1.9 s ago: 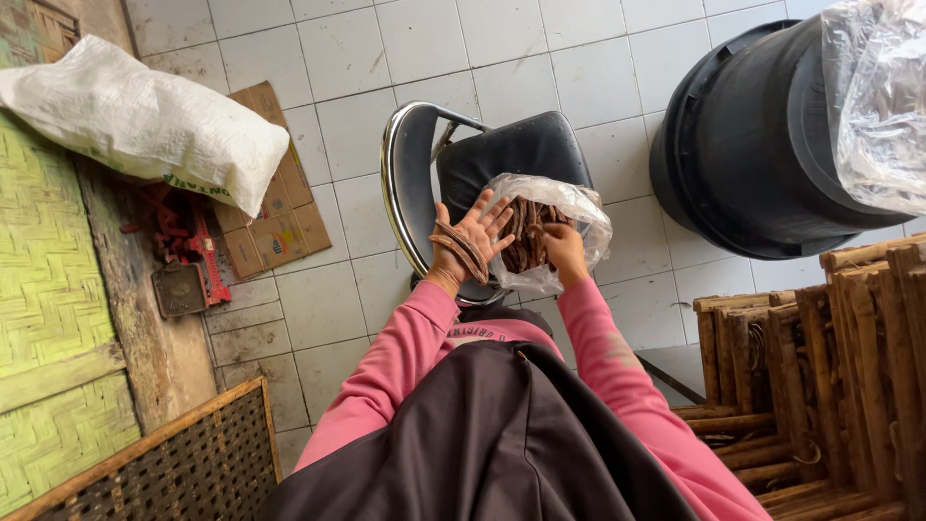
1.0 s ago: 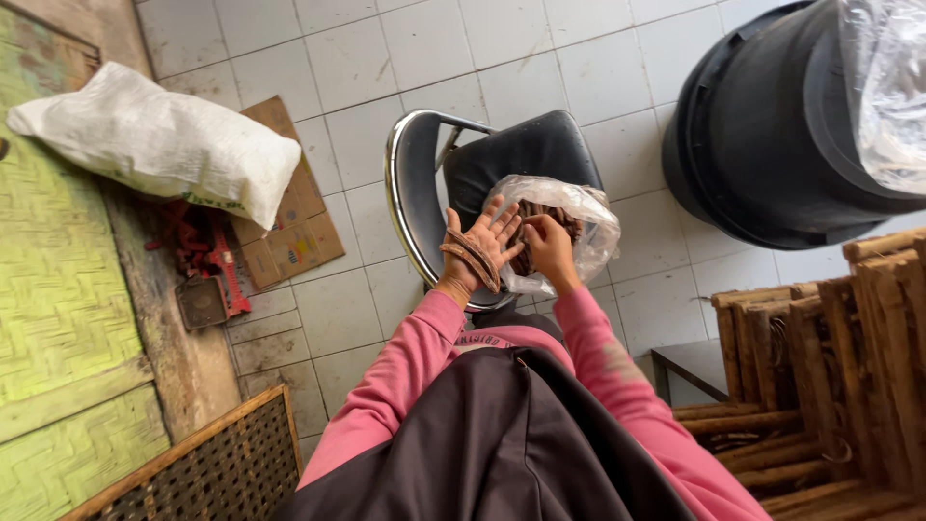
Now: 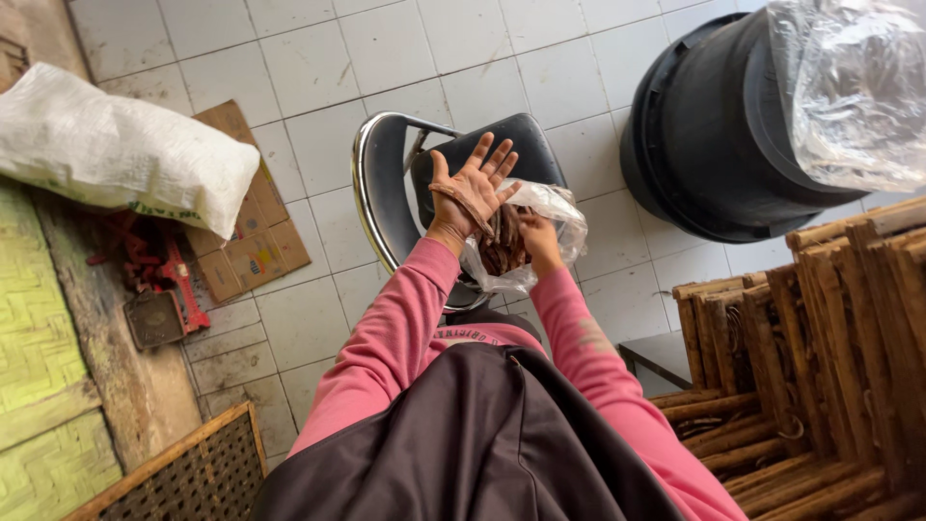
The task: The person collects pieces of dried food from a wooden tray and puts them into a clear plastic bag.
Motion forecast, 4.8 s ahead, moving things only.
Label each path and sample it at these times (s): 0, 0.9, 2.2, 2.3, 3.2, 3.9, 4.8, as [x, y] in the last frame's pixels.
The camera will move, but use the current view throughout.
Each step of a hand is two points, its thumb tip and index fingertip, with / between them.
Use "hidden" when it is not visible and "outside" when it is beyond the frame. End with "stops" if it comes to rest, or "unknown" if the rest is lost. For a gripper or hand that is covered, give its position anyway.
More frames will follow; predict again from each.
clear plastic bag: [532, 234] [532, 234] [537, 182] [538, 191] [542, 158] [554, 154] [550, 218]
bunch of dried banana strips: [467, 207] [515, 207] hidden hidden hidden hidden hidden
left hand: [430, 149]/[492, 133] [481, 155]/[529, 141] [515, 203]/[511, 170] [517, 199]/[521, 172] [526, 200]/[552, 185] [540, 168]/[558, 145] [540, 192]/[546, 150]
right hand: [520, 219]/[515, 214] [541, 217]/[542, 201] [535, 205]/[536, 197] [536, 207]/[534, 198] [521, 185]/[530, 174] [511, 177]/[528, 163] [525, 206]/[544, 189]

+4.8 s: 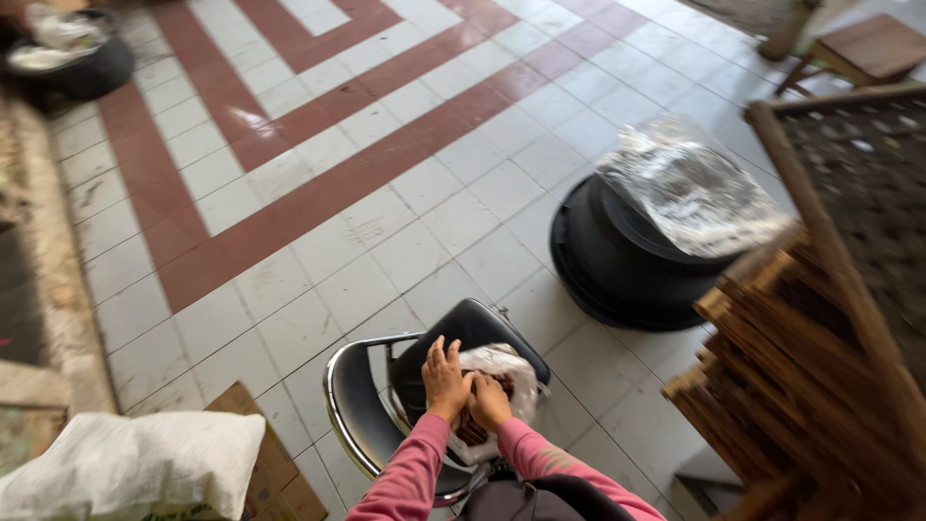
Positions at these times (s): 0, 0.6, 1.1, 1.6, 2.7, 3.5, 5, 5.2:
left hand: [470, 372]/[457, 340] [599, 449]/[594, 416] outside outside outside outside outside outside
right hand: [467, 389]/[472, 369] [607, 439]/[608, 428] outside outside outside outside outside outside

